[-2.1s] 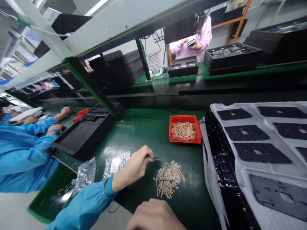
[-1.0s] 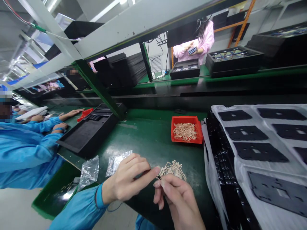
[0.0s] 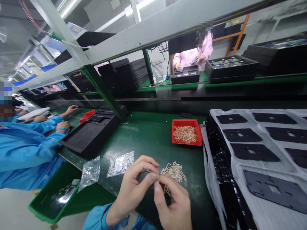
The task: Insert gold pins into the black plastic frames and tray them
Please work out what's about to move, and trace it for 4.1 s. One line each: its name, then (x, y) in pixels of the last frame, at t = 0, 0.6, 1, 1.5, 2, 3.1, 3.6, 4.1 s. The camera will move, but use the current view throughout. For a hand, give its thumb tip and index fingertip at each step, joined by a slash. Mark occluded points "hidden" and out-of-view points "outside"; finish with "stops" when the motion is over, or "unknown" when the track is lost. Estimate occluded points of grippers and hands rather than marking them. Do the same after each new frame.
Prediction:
black plastic frame: hidden hidden hidden hidden hidden outside hidden (173, 173)
thin gold pin strip: (158, 178) (151, 167) (159, 157) (161, 180) (164, 171) hidden hidden (199, 207)
left hand: (156, 172)/(158, 174) (98, 137)/(115, 136) (115, 162)/(141, 103) (160, 174)/(173, 126) unknown
right hand: (156, 183)/(150, 191) (157, 178)/(150, 183) (155, 154)/(150, 155) (166, 178)/(161, 181) (172, 169)/(160, 174) (186, 213)/(162, 197) (171, 164)/(190, 151) (188, 194)/(187, 198)

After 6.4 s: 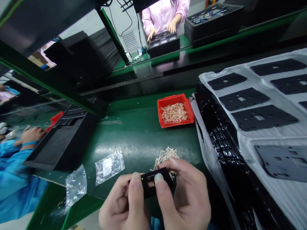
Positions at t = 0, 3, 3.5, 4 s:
black plastic frame: (153, 182) (152, 204) (152, 203) outside
right hand: (159, 178)/(168, 164) (163, 193)/(161, 200) (170, 191)/(164, 215) (173, 209)/outside

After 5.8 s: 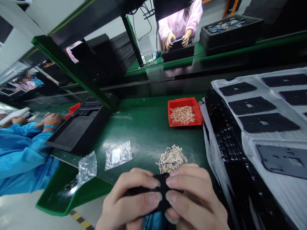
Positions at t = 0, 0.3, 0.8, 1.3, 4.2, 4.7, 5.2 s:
black plastic frame: (157, 190) (171, 199) (166, 190) (167, 188) hidden hidden hidden
small clear plastic bag: (87, 167) (87, 167) (87, 167) (87, 167) (87, 167) (99, 154) (127, 134)
clear plastic bag with white label: (118, 155) (118, 155) (118, 155) (118, 155) (116, 155) (126, 154) (147, 146)
left hand: (146, 221)/(161, 206) (169, 211)/(173, 200) (161, 194)/(162, 191) (163, 206)/(162, 196) (111, 167)/(114, 164) (120, 156)/(115, 149) (155, 163)/(157, 165)
right hand: (175, 183)/(168, 204) (189, 185)/(182, 208) (183, 182)/(180, 189) (188, 186)/(182, 183) outside outside outside/(152, 228)

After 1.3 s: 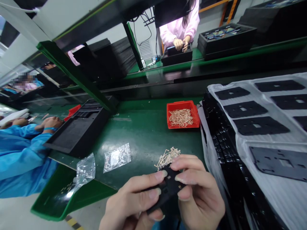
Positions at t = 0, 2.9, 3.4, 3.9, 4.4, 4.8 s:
small clear plastic bag: (85, 171) (85, 171) (98, 156) (126, 136) stops
clear plastic bag with white label: (118, 157) (115, 157) (125, 156) (145, 149) stops
thin gold pin strip: hidden hidden hidden hidden (141, 172) (138, 158)
left hand: (160, 206)/(159, 196) (110, 169)/(113, 166) (119, 158)/(114, 151) (154, 165)/(156, 167) (135, 167)/(141, 172) (134, 162)/(133, 151)
right hand: (183, 186)/(179, 184) outside outside outside (145, 186)/(145, 189) (155, 176)/(151, 189)

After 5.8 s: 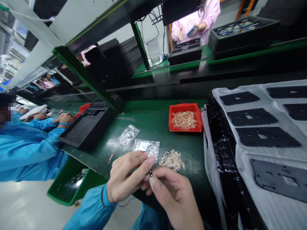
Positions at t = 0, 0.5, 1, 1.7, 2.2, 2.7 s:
thin gold pin strip: (151, 173) (152, 172) (156, 173) (150, 174) (148, 177) (174, 125)
left hand: (147, 174)/(153, 158) (149, 172)/(157, 158) (152, 173)/(159, 160) (145, 171)/(153, 160) (141, 195)/(154, 168) (58, 161)/(82, 122)
right hand: (151, 179)/(145, 189) (153, 177)/(145, 189) (159, 175)/(150, 187) (151, 180)/(143, 188) (150, 181)/(144, 190) (169, 135)/(166, 134)

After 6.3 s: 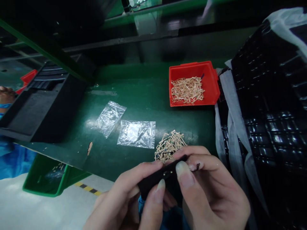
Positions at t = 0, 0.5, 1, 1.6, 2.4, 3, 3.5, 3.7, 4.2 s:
black plastic frame: (164, 178) (165, 178) (157, 178) (156, 167) (162, 173) (163, 175) (158, 176) (155, 187) (149, 196)
thin gold pin strip: (197, 167) (201, 166) (188, 166) (182, 159) (181, 163) (178, 167) (182, 168) (164, 167) hidden
right hand: (178, 165)/(184, 174) (183, 163)/(187, 175) (173, 169)/(177, 177) (173, 161)/(169, 166) (170, 166)/(168, 172) (168, 170)/(170, 177) (179, 175)/(204, 157) (176, 177)/(178, 187) (173, 178)/(169, 191)

